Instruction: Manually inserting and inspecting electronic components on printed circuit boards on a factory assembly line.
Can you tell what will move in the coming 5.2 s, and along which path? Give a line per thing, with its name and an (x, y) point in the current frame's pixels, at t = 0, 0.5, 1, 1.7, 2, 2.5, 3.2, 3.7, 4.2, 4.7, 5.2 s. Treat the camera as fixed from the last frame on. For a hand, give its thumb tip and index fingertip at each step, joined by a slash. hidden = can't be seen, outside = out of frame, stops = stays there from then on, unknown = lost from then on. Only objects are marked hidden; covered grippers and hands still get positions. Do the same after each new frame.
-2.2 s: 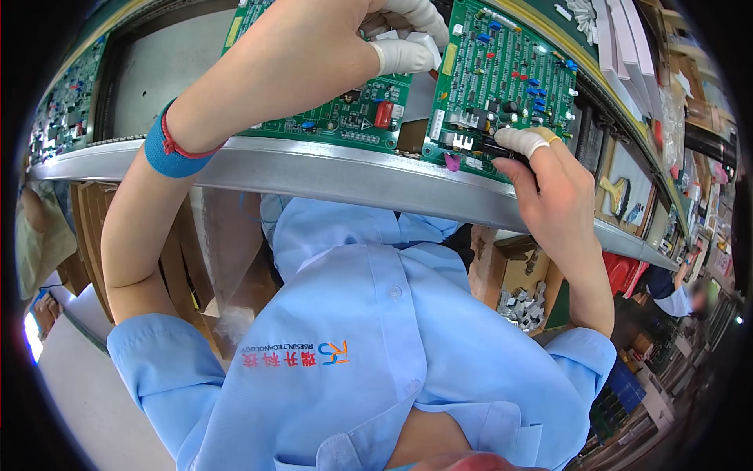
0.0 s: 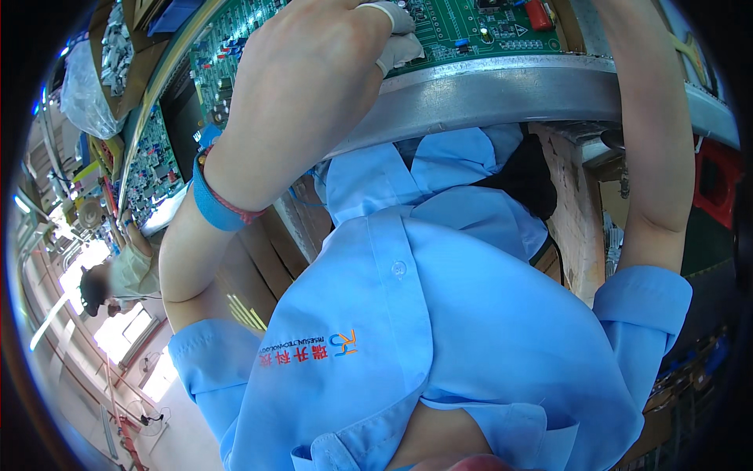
white rectangular component: (412, 52) (409, 57) (455, 47) stops
black cylindrical capacitor: hidden hidden hidden (191, 106) (196, 153) (203, 151) (200, 148) (200, 148) (200, 148) (200, 148) hidden
white rectangular component: hidden hidden hidden hidden (137, 200) (173, 151) (188, 154) (237, 135) (241, 128) (241, 128) hidden
left hand: (406, 54)/(396, 31) (431, 56)/(429, 28) (363, 33)/outside (162, 131)/(148, 115) (152, 203)/(133, 206) (177, 157)/(169, 140) (193, 155)/(183, 139) (239, 131)/(233, 121) (224, 150)/(210, 131) (222, 307)/(221, 307) (242, 277)/(243, 293)

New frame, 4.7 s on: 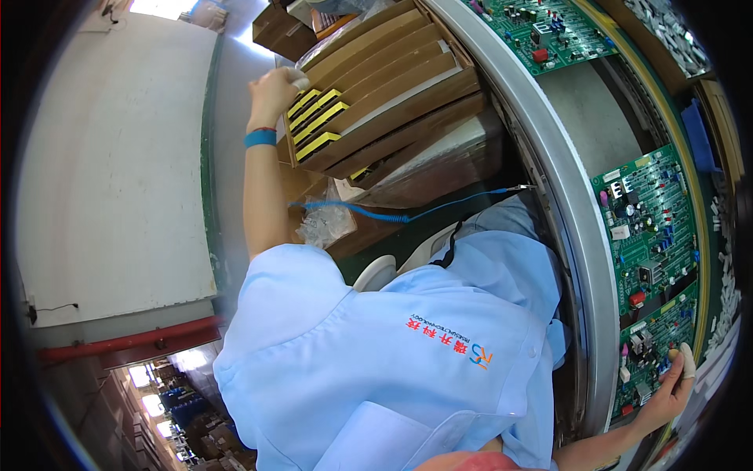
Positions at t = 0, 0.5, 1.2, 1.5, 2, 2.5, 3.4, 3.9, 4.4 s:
yellow and black transformer: hidden hidden hidden (411, 15) (601, 205) (650, 322) (664, 370) (643, 421) (634, 419)
small metal heat sink with transistor: hidden hidden hidden (499, 454) outside (635, 387) (631, 381) hidden hidden
left hand: (305, 79)/(302, 76) (350, 99)/(324, 99) (334, 38)/(337, 37) (430, 7)/(441, 4) (661, 185)/(621, 187) (637, 341)/(657, 281) (646, 376)/(680, 333) (633, 399)/(665, 414) (627, 403)/(665, 405)
right hand: (679, 359)/(686, 344) (634, 462)/(634, 460) (499, 460)/(500, 463) (494, 458)/(499, 459) outside (624, 400)/(645, 395) (623, 406)/(637, 397) outside (478, 456)/(481, 466)

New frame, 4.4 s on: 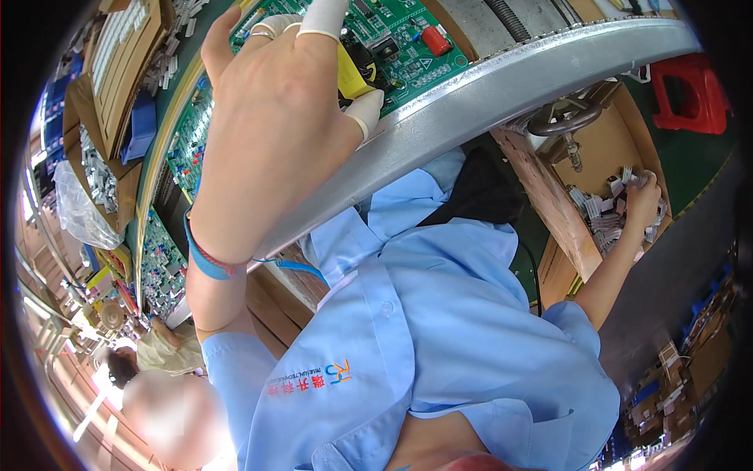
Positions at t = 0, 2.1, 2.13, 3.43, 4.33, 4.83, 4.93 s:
yellow and black transformer: (353, 71) (292, 121) stops
yellow and black transformer: hidden (261, 391) (262, 389) (237, 292) (234, 268) (226, 203) (226, 187)
small metal heat sink with transistor: (637, 179) (206, 126) (201, 136) (232, 210) (231, 211) hidden hidden
left hand: (360, 94)/outside (278, 363)/(275, 360) (282, 366)/(280, 364) (233, 321)/(213, 283) (216, 311)/(201, 266) (226, 242)/(168, 216) (221, 224)/(159, 195)
right hand: (634, 182)/(649, 173) (218, 118)/(180, 108) (209, 134)/(174, 122) (246, 204)/(216, 205) (239, 207)/(221, 202) (160, 129)/(130, 132) (149, 117)/(134, 106)

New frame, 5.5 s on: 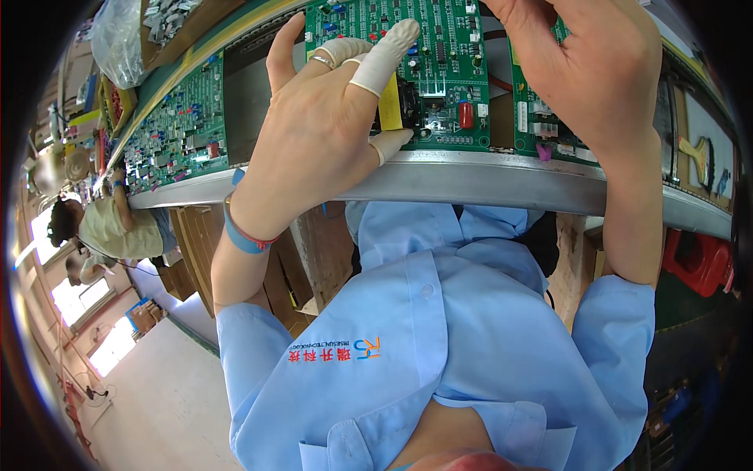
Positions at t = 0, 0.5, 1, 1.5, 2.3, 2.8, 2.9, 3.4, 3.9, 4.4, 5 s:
green circuit board: (541, 112) (541, 112) (541, 112) (541, 112) (672, 102) (723, 152) hidden hidden hidden hidden hidden
green circuit board: (424, 71) (424, 71) (424, 71) (424, 71) (548, 53) (670, 98) (684, 109) (702, 132) stops
green circuit board: (188, 124) (188, 124) (188, 124) (188, 124) (217, 113) (277, 87) (314, 75) (439, 63) stops
green circuit board: (144, 151) (144, 151) (144, 151) (144, 151) (158, 146) (195, 121) (219, 112) (257, 92) (244, 97) stops
yellow and black transformer: (398, 106) (399, 110) (407, 96) hidden hidden (717, 180) stops
left hand: (388, 126)/(430, 28) (387, 129)/(442, 43) (369, 110)/(416, 27) (184, 139)/(156, 125) (177, 113)/(165, 116) (203, 99)/(191, 90) (229, 88)/(217, 73) (315, 73)/(267, 40) outside outside outside
right hand: outside outside outside (330, 147)/(297, 93) (432, 106)/(452, 88) (592, 90)/(603, 91) (615, 91)/(625, 96) (627, 38)/(629, 33) outside outside outside

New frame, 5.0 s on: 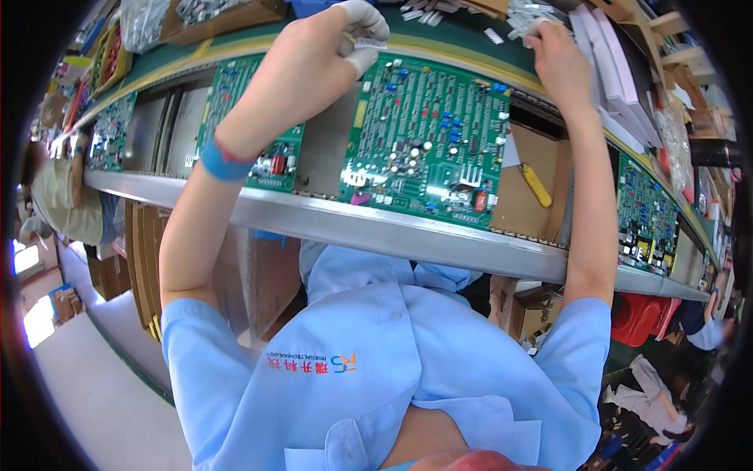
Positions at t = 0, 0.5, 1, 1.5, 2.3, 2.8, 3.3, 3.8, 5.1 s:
white plastic connector: (371, 45) (319, 124) (325, 140) (352, 165) (353, 162) (352, 165) (364, 172) stops
long white pin connector: hidden (511, 31) (415, 66) (425, 69) stops
long white pin connector: hidden hidden hidden hidden hidden hidden hidden (503, 42) (259, 58)
left hand: (370, 50)/(377, 34) (313, 131)/(318, 122) (318, 149)/(321, 142) (346, 169)/(332, 171) (344, 165)/(326, 171) (346, 167)/(326, 174) (388, 18)/(376, 24) (393, 21)/(392, 17) (163, 159)/(167, 145)
right hand: (527, 40)/(538, 38) (520, 32)/(517, 26) (427, 63)/(426, 60) (492, 48)/(486, 35) (518, 49)/(518, 43) (520, 51)/(522, 44) (523, 46)/(516, 38) (515, 49)/(506, 41) (257, 55)/(263, 50)

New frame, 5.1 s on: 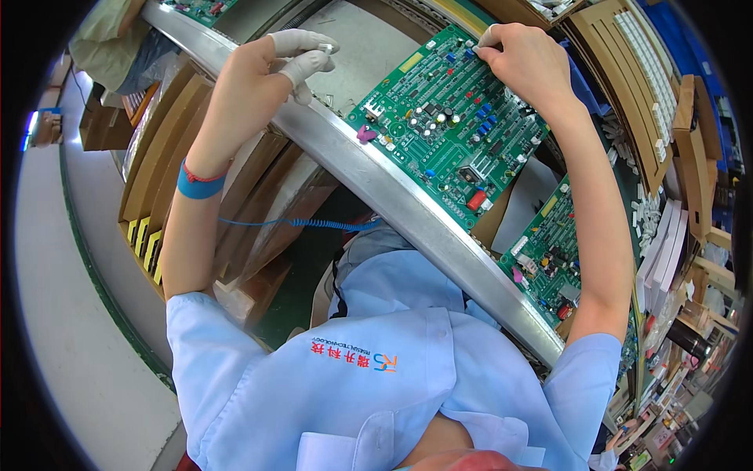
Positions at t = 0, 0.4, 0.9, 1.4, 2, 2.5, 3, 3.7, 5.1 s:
white plastic connector: (326, 49) (365, 73) (372, 92) (371, 96) (377, 103) (377, 103) (377, 103) (377, 103) hidden
left hand: (314, 57)/(327, 44) (354, 80)/(346, 74) (351, 84)/(343, 78) (340, 83)/(340, 76) (336, 71)/(334, 66) unknown
right hand: (485, 48)/(487, 46) (492, 51)/(493, 45) (578, 176)/(581, 157) (599, 214)/(604, 198) (601, 217)/(605, 203) (615, 222)/(619, 205) (656, 272)/(661, 262) (661, 273)/(671, 262) (666, 272)/(674, 265)

